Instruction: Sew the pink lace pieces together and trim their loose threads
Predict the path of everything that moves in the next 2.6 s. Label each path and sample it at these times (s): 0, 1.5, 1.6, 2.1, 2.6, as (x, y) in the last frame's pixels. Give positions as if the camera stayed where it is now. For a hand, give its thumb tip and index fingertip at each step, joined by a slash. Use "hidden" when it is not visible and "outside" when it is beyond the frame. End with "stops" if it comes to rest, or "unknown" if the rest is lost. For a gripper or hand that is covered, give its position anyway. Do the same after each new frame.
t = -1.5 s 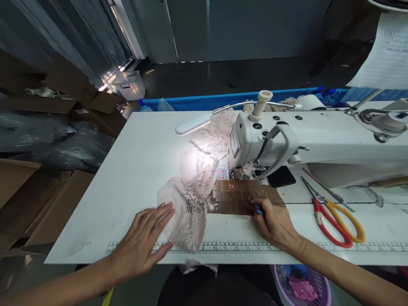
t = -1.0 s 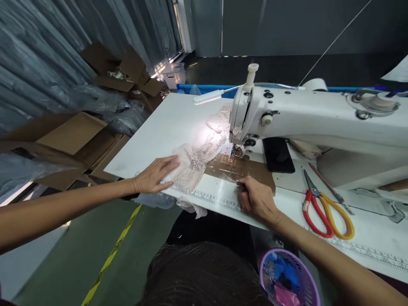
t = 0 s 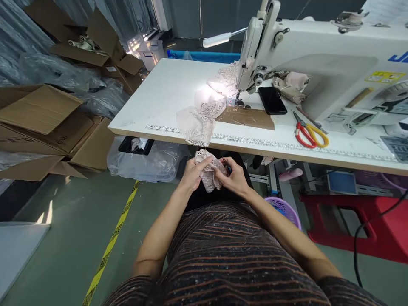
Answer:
blue thread snips: (228, 169) (251, 156) (251, 156) (246, 161) (244, 160)
pink lace piece: (209, 170) (221, 158) (222, 158) (216, 162) (222, 166)
left hand: (215, 158)/(211, 160) (216, 159)/(207, 165) (215, 159)/(207, 165) (208, 157)/(200, 151) (223, 162)/(226, 151)
right hand: (214, 170)/(217, 165) (237, 155)/(238, 154) (236, 155)/(238, 154) (232, 160)/(232, 161) (233, 160)/(230, 167)

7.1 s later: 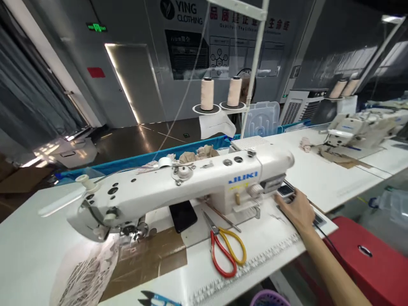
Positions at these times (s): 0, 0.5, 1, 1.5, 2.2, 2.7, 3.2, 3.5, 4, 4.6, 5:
blue thread snips: (159, 300) (159, 300) (159, 300) (158, 302) outside outside outside outside outside outside outside
chain of pink lace pieces: (86, 274) (86, 274) (89, 290) (88, 292) (92, 302) (79, 305) (86, 300) (88, 298) (84, 305) (99, 285) outside

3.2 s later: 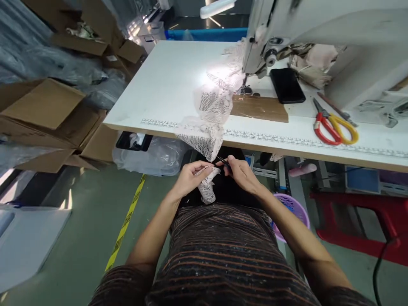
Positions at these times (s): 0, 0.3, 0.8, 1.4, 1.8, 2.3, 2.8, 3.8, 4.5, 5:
blue thread snips: (224, 162) (215, 166) (213, 164) (224, 150) (230, 160) (228, 185) (215, 162) (224, 167) (247, 156) (234, 167)
pink lace piece: (208, 185) (206, 184) (203, 184) (206, 183) (200, 183) (203, 190) (203, 181) (204, 182) (230, 160) (220, 181)
left hand: (216, 171)/(214, 170) (212, 169)/(212, 169) (211, 168)/(211, 172) (208, 164)/(209, 162) (182, 154)/(182, 151) (216, 169)/(221, 166) (213, 165)/(214, 167) (215, 169)/(215, 172) (211, 166)/(209, 166) (221, 175)/(219, 174)
right hand: (229, 156)/(225, 177) (216, 163)/(222, 180) (213, 164)/(219, 177) (211, 153)/(223, 151) (218, 160)/(218, 161) (214, 186)/(218, 191) (216, 161)/(224, 175) (214, 172)/(216, 174) (235, 157)/(236, 157) (220, 171)/(219, 171)

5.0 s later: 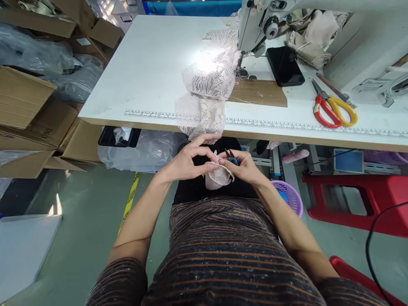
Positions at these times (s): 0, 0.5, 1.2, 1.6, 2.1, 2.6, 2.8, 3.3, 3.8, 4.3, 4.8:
blue thread snips: (232, 158) (226, 164) (228, 154) (229, 156) (224, 159) (227, 150) (226, 179) (235, 177) (213, 155) (211, 164) (225, 141)
chain of pink lace pieces: (209, 85) (209, 85) (209, 85) (209, 85) (209, 85) (204, 92) (203, 101) (205, 95) (206, 93) (207, 91) (205, 90)
pink lace piece: (219, 174) (211, 172) (213, 171) (209, 171) (204, 175) (189, 178) (189, 178) (204, 192) (200, 180) stops
left hand: (219, 168)/(217, 167) (214, 163)/(207, 160) (212, 157)/(202, 156) (211, 157)/(204, 146) (198, 164)/(200, 156) (174, 144)/(174, 141) (187, 146)/(190, 142) (215, 170)/(212, 166) (211, 166)/(211, 165) (211, 169)/(206, 174) (208, 166)/(206, 170)
right hand: (218, 163)/(216, 164) (212, 169)/(219, 164) (212, 155)/(221, 162) (214, 158)/(215, 152) (215, 160)/(215, 164) (209, 150)/(213, 159) (209, 184)/(218, 189) (222, 182)/(221, 185) (214, 153)/(213, 165) (210, 162)/(216, 174) (208, 146)/(219, 140)

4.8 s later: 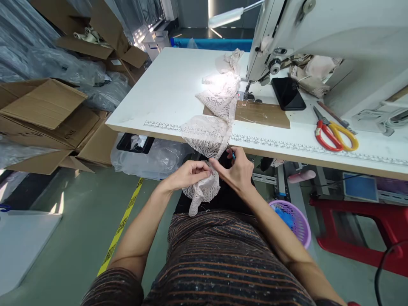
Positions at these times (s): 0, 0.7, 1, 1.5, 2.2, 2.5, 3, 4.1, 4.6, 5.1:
blue thread snips: (231, 154) (234, 189) (237, 177) (217, 167) (226, 163) (231, 172) (217, 173) (219, 171) (224, 171) (231, 158)
pink lace piece: (204, 189) (200, 190) (200, 190) (205, 185) (205, 185) (205, 185) (205, 187) (206, 190) (203, 183) (202, 180)
left hand: (214, 176)/(212, 180) (218, 159)/(223, 167) (225, 173)/(221, 175) (215, 172)/(215, 172) (216, 176)/(212, 180) (215, 176)/(213, 179) (216, 179)/(210, 184) (216, 176)/(212, 174) (205, 172)/(203, 161) (191, 158)/(193, 155)
right hand: (215, 157)/(225, 153) (220, 197)/(219, 193) (232, 179)/(226, 183) (219, 166)/(223, 180) (215, 163)/(216, 169) (233, 166)/(224, 175) (217, 173)/(220, 184) (215, 175)/(211, 185) (215, 171)/(218, 166) (224, 157)/(222, 157)

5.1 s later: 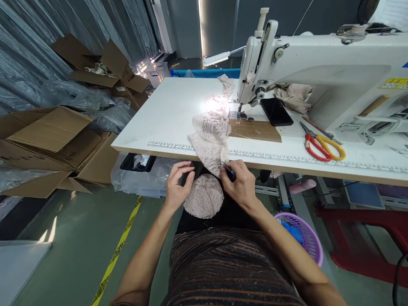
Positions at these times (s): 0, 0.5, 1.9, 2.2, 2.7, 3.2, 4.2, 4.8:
blue thread snips: (230, 173) (229, 225) hidden hidden (235, 176) (229, 179) (227, 184) (218, 181)
chain of pink lace pieces: (212, 132) (212, 141) (214, 134) (215, 134) (214, 134) (213, 140) (223, 134) (222, 132)
pink lace piece: (204, 196) (205, 227) (204, 207) (204, 205) (206, 203) (205, 204) (207, 201) (206, 200)
left hand: (193, 174)/(194, 172) (211, 194)/(228, 197) (209, 194)/(209, 197) (209, 194)/(208, 198) (212, 194)/(212, 198) (209, 193)/(208, 196) (219, 187)/(219, 186) (215, 184)/(215, 188)
right hand: (224, 172)/(222, 172) (218, 234)/(223, 236) (211, 186)/(214, 199) (212, 188)/(214, 201) (221, 176)/(225, 179) (221, 176)/(223, 176) (232, 181)/(224, 195) (219, 180)/(220, 192)

